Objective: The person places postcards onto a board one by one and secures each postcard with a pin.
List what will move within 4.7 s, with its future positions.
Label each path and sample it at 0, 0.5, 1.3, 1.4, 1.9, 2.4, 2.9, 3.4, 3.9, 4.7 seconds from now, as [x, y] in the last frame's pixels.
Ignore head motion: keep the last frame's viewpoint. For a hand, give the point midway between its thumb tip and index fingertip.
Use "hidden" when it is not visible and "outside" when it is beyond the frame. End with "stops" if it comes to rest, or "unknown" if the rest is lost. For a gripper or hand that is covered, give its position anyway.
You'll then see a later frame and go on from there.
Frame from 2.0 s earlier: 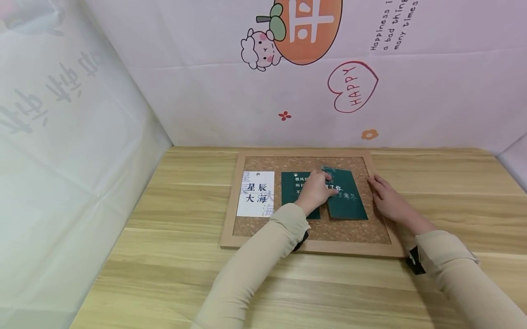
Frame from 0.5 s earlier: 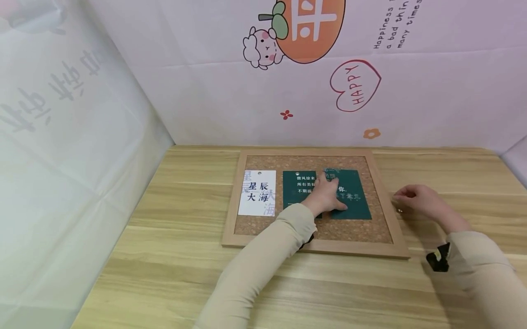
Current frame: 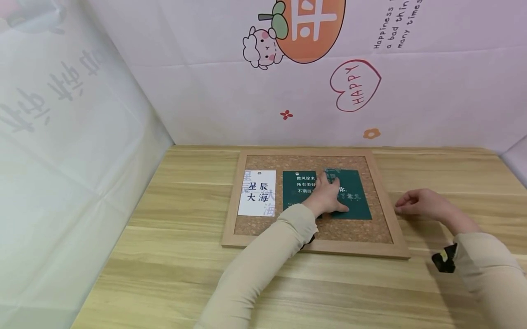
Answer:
small metal pushpin: hidden hidden hidden hidden hidden hidden hidden hidden [351, 171] [340, 174]
right hand: [402, 208] [402, 213] [402, 213] [403, 213] [404, 208] [402, 194] [393, 176] [370, 164] [356, 165] [347, 170]

